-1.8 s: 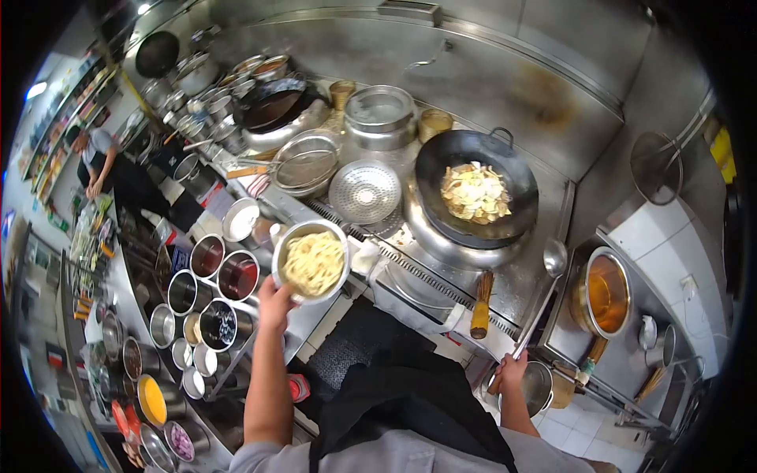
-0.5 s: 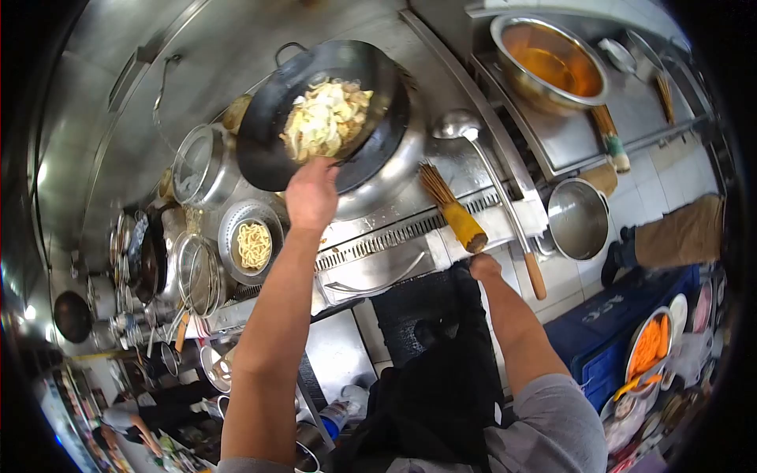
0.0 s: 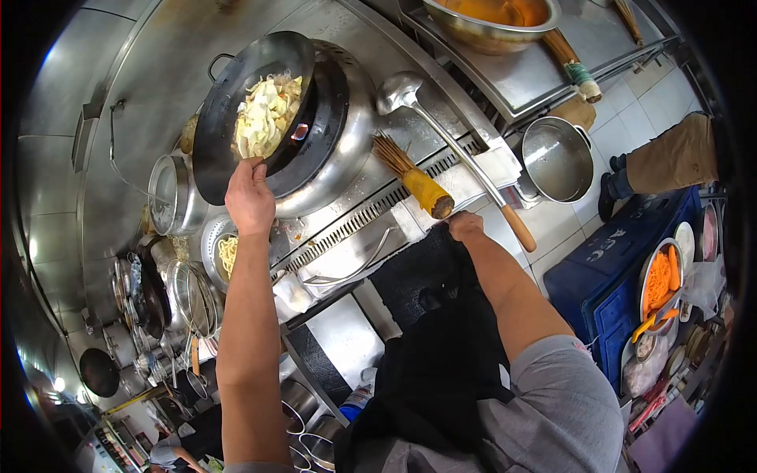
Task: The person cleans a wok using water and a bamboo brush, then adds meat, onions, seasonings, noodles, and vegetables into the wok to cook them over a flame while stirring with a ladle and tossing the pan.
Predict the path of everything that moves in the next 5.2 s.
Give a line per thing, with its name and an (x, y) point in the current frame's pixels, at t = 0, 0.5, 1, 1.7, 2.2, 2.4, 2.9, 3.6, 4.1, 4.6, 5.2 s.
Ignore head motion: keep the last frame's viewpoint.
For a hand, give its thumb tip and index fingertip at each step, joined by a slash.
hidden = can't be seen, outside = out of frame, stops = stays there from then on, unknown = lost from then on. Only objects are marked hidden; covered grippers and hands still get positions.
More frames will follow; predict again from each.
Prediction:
black two-handled wok: (254, 116) (254, 117) (253, 116) (252, 112) (250, 112) (250, 113) (262, 123) (262, 123) (261, 121) (261, 190) (266, 229)
folded white cloth: (292, 292) (292, 292) (292, 292) (292, 292) (292, 292) (292, 292) (269, 293) (228, 293) (269, 206) (276, 309) (275, 350)
left hand: (260, 165)/(259, 163) (262, 163)/(259, 161) (259, 163)/(257, 160) (250, 162)/(249, 158) (247, 164)/(246, 159) (253, 166)/(252, 161) (266, 237)/(240, 227) (225, 281)/(232, 271) (269, 194)/(268, 193) (272, 299)/(280, 296) (276, 344)/(283, 341)
right hand: (448, 219)/(454, 220) (448, 220)/(453, 221) (453, 218)/(456, 215) (457, 212)/(459, 202) (457, 215)/(457, 201) (448, 217)/(453, 200) (452, 218)/(458, 206) (469, 225)/(472, 219) (462, 242)/(466, 228) (462, 231)/(470, 227) (452, 234)/(454, 229)

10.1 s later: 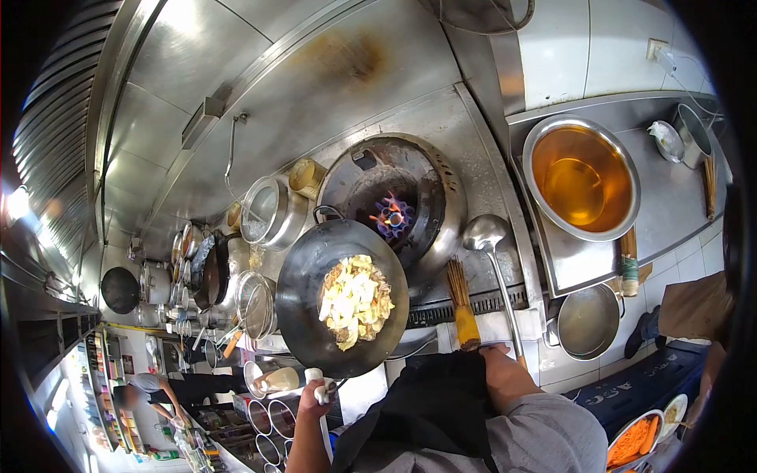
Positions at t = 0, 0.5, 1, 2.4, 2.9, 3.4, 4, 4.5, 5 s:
small steel noodle bowl: hidden hidden hidden (294, 302) (294, 302) (294, 302) (294, 302) (296, 302) (255, 274)
black two-handled wok: (342, 298) (342, 299) (342, 298) (349, 251) (364, 213) stops
long steel ladle with wooden handle: (503, 290) (503, 290) (503, 290) (503, 290) (503, 290) (505, 292) (422, 229) (406, 219) (418, 255)
folded white cloth: (317, 383) (318, 384) (317, 384) (326, 339) (350, 290) (329, 325) (343, 348) stops
left hand: (321, 379)/(327, 383) (321, 379)/(328, 383) (321, 380)/(326, 383) (328, 335)/(327, 331) (351, 285)/(348, 281) (330, 335)/(330, 316) (322, 336)/(314, 326) (301, 315)/(300, 315) (264, 293)/(261, 297)
right hand: (478, 349)/(488, 340) (478, 349)/(489, 338) (479, 351)/(489, 340) (487, 374)/(489, 357) (532, 371)/(536, 370) (504, 369)/(512, 365) (420, 306)/(419, 266) (407, 290)/(395, 252) (425, 330)/(428, 289)

